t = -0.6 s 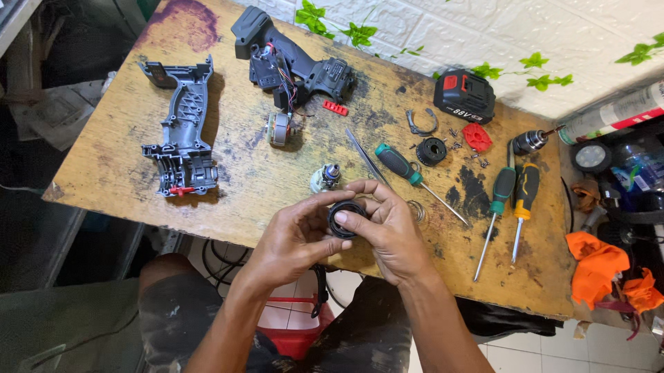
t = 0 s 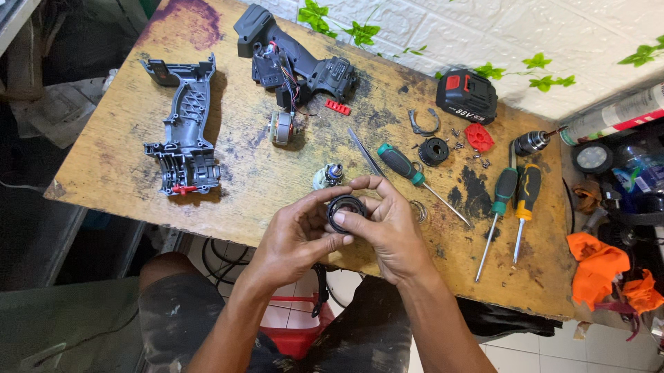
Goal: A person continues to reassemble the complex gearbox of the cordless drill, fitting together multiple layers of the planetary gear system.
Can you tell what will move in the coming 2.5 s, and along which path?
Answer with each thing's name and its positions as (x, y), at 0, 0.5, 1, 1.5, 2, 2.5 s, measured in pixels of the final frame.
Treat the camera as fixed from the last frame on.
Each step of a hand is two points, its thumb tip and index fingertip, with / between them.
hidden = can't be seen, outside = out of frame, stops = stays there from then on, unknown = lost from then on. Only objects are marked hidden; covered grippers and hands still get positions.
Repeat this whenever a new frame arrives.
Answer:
right hand: (334, 216)/(349, 184) (335, 220)/(350, 184) (336, 213)/(350, 183) (345, 212)/(361, 183) (348, 206)/(357, 187) (350, 203)/(359, 193)

